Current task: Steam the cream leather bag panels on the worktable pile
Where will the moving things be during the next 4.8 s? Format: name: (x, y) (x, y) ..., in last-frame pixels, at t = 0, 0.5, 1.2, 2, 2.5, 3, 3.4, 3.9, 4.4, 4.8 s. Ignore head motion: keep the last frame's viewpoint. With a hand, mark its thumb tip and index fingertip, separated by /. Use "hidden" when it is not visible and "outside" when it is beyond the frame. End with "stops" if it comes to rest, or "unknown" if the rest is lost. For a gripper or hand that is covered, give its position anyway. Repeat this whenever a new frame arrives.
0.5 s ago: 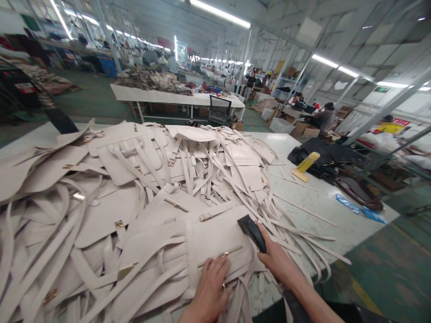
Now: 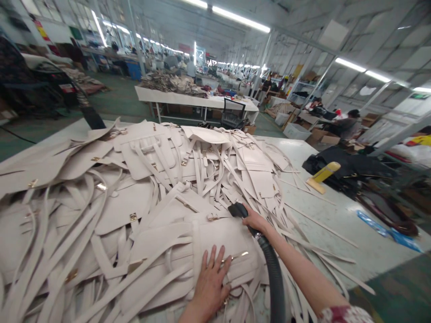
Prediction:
black handheld nozzle tool with hose: (242, 214) (242, 217) (172, 237) (218, 228) (206, 289) (221, 285) (233, 282) (293, 290) (274, 301) (207, 276)
cream leather bag panel with straps: (202, 253) (203, 261) (204, 259) (186, 240) (188, 236) (187, 234) (190, 230) (176, 185) (194, 242) (193, 239)
left hand: (225, 291)/(232, 259) (226, 311)/(234, 267) (221, 322)/(223, 277) (201, 252)/(209, 235) (182, 253)/(195, 240) (181, 249)/(192, 236) (174, 234)/(168, 224) (185, 217)/(185, 221) (190, 281)/(196, 276) (186, 277)/(191, 279)
right hand: (246, 223)/(245, 204) (246, 228)/(245, 206) (185, 253)/(177, 223) (221, 256)/(224, 220) outside/(211, 274) unknown

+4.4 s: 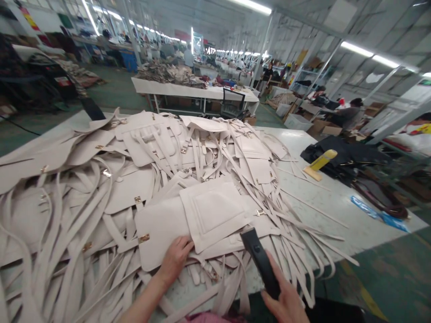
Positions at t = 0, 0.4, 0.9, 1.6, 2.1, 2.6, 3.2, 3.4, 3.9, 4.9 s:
black handheld nozzle tool with hose: (261, 261) (204, 244) (249, 228) (241, 232) (214, 210) (207, 205) (199, 200) (206, 196) (201, 209) (159, 259)
cream leather bag panel with straps: (194, 221) (191, 218) (190, 219) (177, 239) (164, 254) (159, 261) (166, 265) (166, 265) (164, 271) (168, 270)
left hand: (190, 249)/(195, 245) (187, 246)/(191, 248) (186, 245)/(192, 247) (171, 269)/(176, 276) (162, 291)/(168, 300) (155, 296)/(158, 293) (152, 249)/(149, 245) (150, 249)/(147, 246) (149, 252)/(147, 247) (143, 258)/(149, 247)
right hand: (267, 289)/(267, 254) (218, 270)/(209, 234) (255, 248)/(257, 221) (250, 252)/(245, 223) (219, 224)/(217, 201) unknown

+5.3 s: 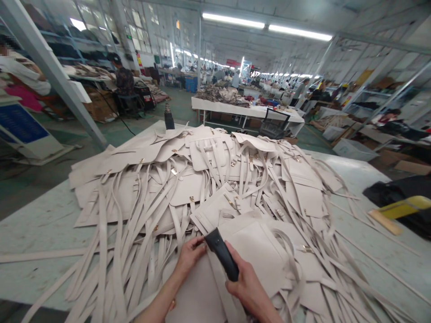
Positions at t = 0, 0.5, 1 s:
black handheld nozzle tool with hose: (222, 254) (232, 271) (233, 254)
left hand: (206, 248)/(209, 240) (206, 256)/(214, 247) (209, 252)/(214, 246)
right hand: (233, 287)/(226, 244) (246, 305)/(235, 258) (246, 293)/(240, 247)

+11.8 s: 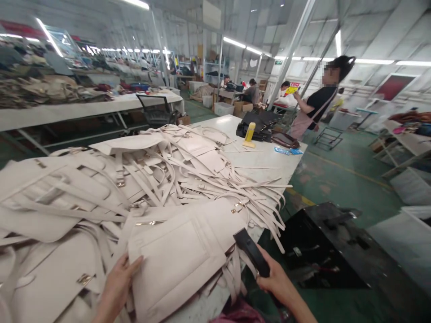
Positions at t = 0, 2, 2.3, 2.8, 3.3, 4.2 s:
black handheld nozzle tool with hose: (252, 253) (190, 214) (193, 236) (168, 308) (168, 271) (151, 247)
cream leather bag panel with straps: (185, 251) (186, 262) (185, 255) (185, 253) (187, 256) (189, 254)
left hand: (144, 257)/(137, 249) (167, 311)/(151, 299) (153, 300)/(150, 290) (150, 302)/(154, 291) (147, 286)/(141, 276) (149, 298)/(140, 291)
right hand: (262, 283)/(254, 246) (191, 225)/(189, 211) (205, 253)/(193, 231) outside/(169, 299) (184, 294)/(166, 265) (157, 269)/(157, 237)

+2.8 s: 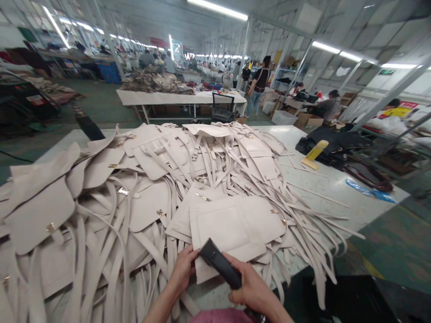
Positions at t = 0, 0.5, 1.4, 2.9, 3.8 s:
black handheld nozzle tool with hose: (220, 264) (224, 237) (211, 211) (296, 213) (256, 264)
cream leather bag panel with straps: (232, 231) (234, 236) (234, 234) (209, 203) (209, 231)
left hand: (202, 251)/(203, 246) (203, 238)/(197, 229) (202, 248)/(194, 239) (237, 207)/(247, 207) (217, 252)/(224, 246)
right hand: (236, 301)/(221, 258) (235, 262)/(222, 232) (213, 230)/(215, 207) (294, 231)/(300, 213) (265, 294)/(256, 255)

